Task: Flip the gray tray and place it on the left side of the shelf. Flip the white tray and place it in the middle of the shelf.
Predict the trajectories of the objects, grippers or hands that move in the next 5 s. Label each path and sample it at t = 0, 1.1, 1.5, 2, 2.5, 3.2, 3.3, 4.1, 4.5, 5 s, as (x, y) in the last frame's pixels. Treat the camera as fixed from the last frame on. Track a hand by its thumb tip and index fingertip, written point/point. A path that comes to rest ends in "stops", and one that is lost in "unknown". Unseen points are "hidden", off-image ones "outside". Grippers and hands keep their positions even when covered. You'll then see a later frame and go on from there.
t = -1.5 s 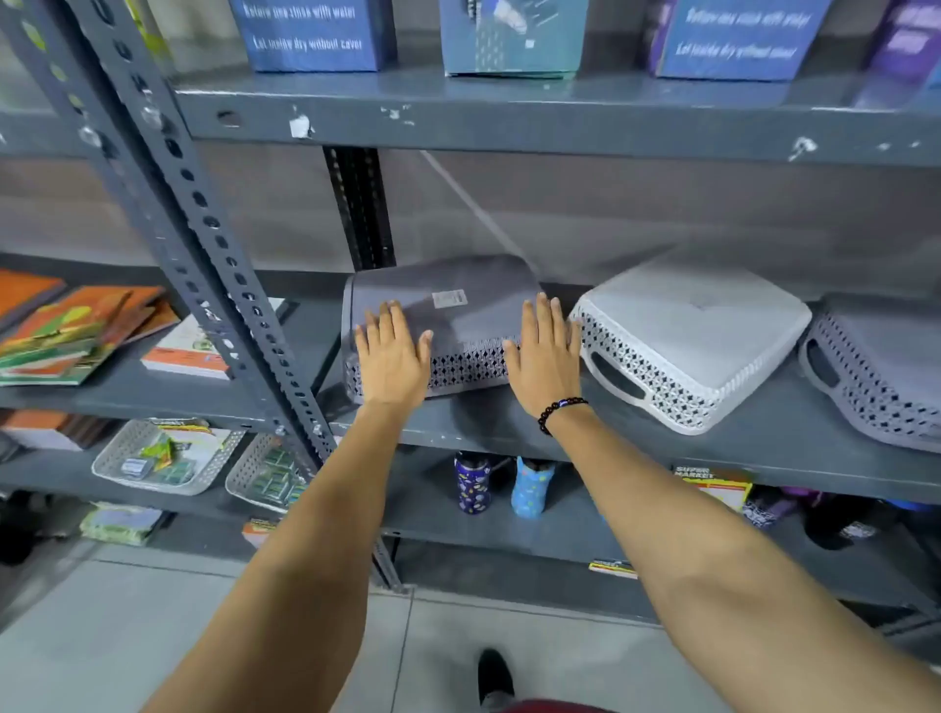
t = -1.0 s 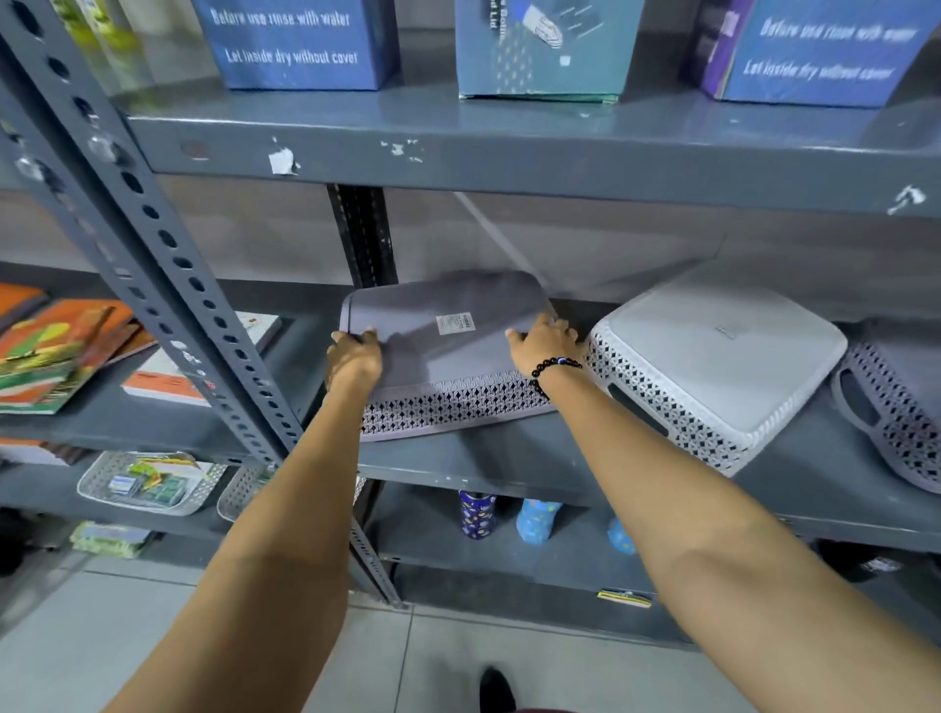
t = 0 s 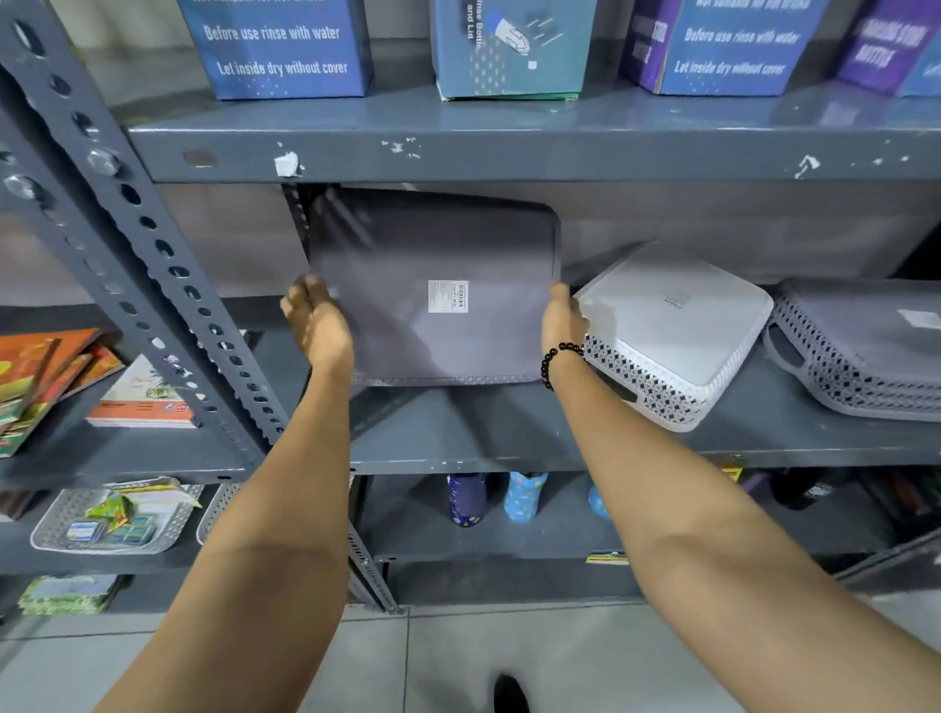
gray perforated plastic tray: (435, 288) (443, 369) (435, 371) (433, 368) (398, 370) stops
white perforated plastic tray: (670, 332) (670, 332) (670, 332) (670, 332) (670, 332) (668, 330) (664, 330) (681, 314) (704, 267) (693, 336)
left hand: (304, 280)/(318, 286) (319, 382)/(307, 381) (319, 398)/(309, 395) (328, 390)/(290, 384) (512, 333)/(468, 305) (612, 311)/(560, 312) (608, 311)/(558, 313) (615, 272)/(560, 277) (596, 220)/(595, 223) (591, 318)/(571, 328)
right hand: (554, 285)/(544, 298) (559, 376)/(572, 373) (554, 374)/(557, 375) (540, 362)/(547, 372) (635, 331)/(630, 338) (721, 282)/(733, 273) (717, 275)/(731, 267) (767, 242)/(763, 262) (846, 249)/(791, 266) (799, 326)/(786, 322)

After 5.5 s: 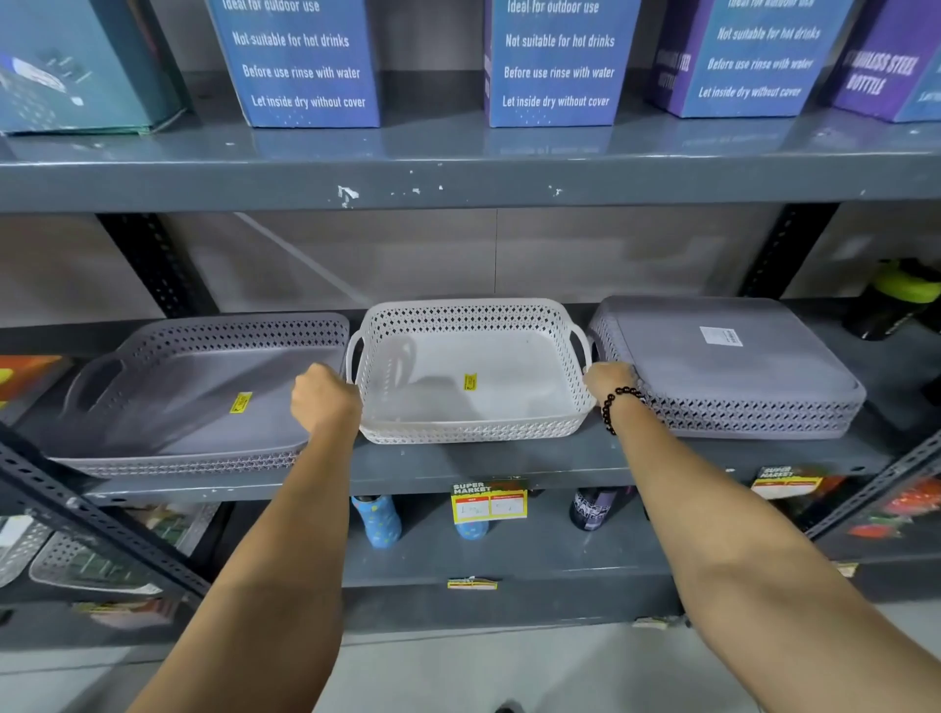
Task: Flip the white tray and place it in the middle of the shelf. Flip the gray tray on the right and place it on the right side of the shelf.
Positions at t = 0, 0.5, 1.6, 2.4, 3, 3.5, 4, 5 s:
gray perforated plastic tray: (728, 365) (728, 365) (708, 370) (723, 302) (709, 369) stops
left hand: (341, 398)/(339, 397) (343, 402)/(328, 395) (647, 321)/(601, 322) (606, 278)/(597, 289) (615, 375)/(603, 368) (612, 367)/(575, 370) (625, 377)/(577, 373) (381, 354)/(335, 349)
right hand: (598, 375)/(593, 380) (593, 376)/(596, 377) (803, 335)/(817, 325) (913, 281)/(866, 305) (838, 384)/(855, 370) (709, 405)/(714, 383) (696, 418)/(693, 402) (602, 342)/(608, 347)

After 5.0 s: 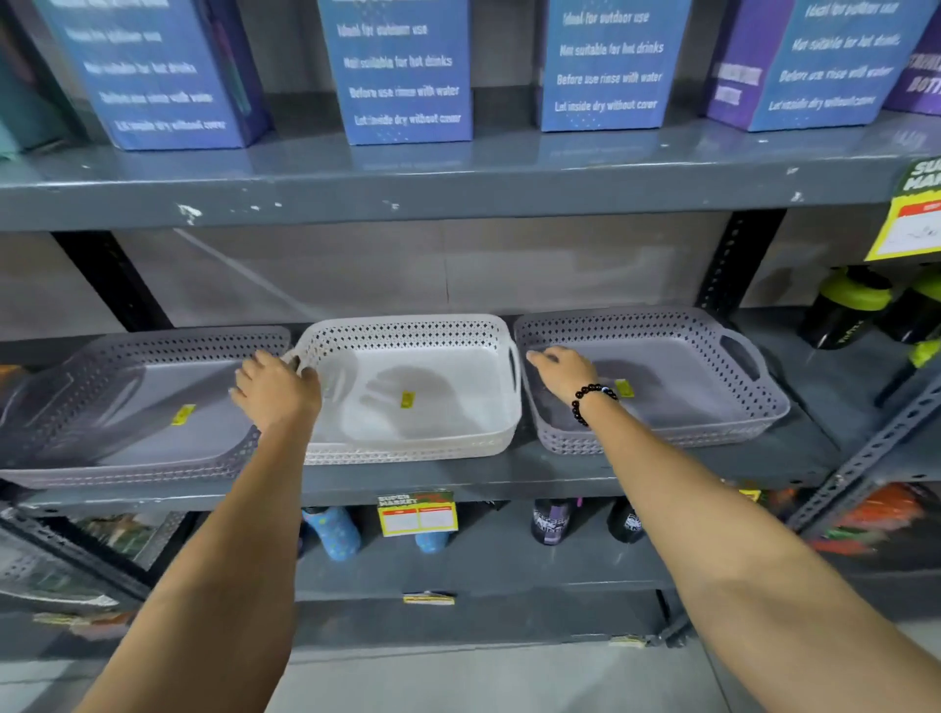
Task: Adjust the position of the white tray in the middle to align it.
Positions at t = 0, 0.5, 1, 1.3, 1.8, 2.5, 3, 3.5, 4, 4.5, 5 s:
left hand: (304, 366)/(259, 361) (290, 366)/(278, 372) (280, 367)/(278, 352) (272, 377)/(280, 349) (281, 372)/(291, 346) (286, 377)/(299, 346) (288, 385)/(298, 355) stops
right hand: (528, 352)/(541, 357) (515, 370)/(534, 365) (518, 372)/(534, 362) (518, 373)/(532, 367) (522, 367)/(533, 366) (533, 381)/(537, 338) (538, 389)/(541, 345) stops

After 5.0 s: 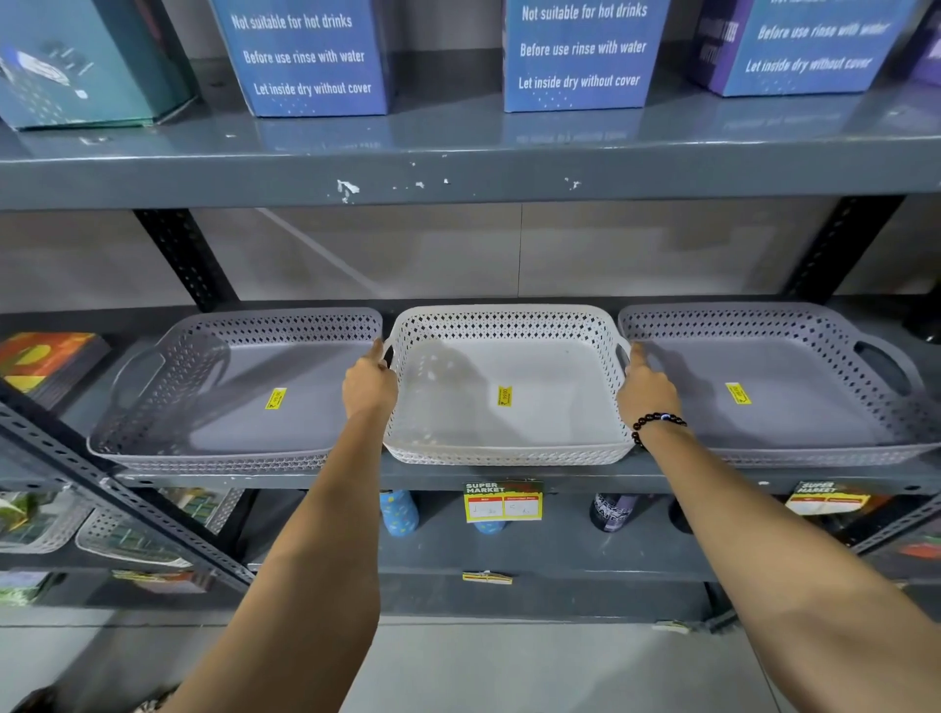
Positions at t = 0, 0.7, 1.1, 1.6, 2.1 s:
left hand: (371, 370)/(378, 338) (371, 372)/(376, 336) (371, 373)/(377, 335) (374, 376)/(376, 337) (390, 366)/(377, 334)
right hand: (641, 384)/(639, 340) (641, 385)/(640, 340) (642, 385)/(641, 339) (642, 387)/(639, 338) (624, 368)/(649, 336)

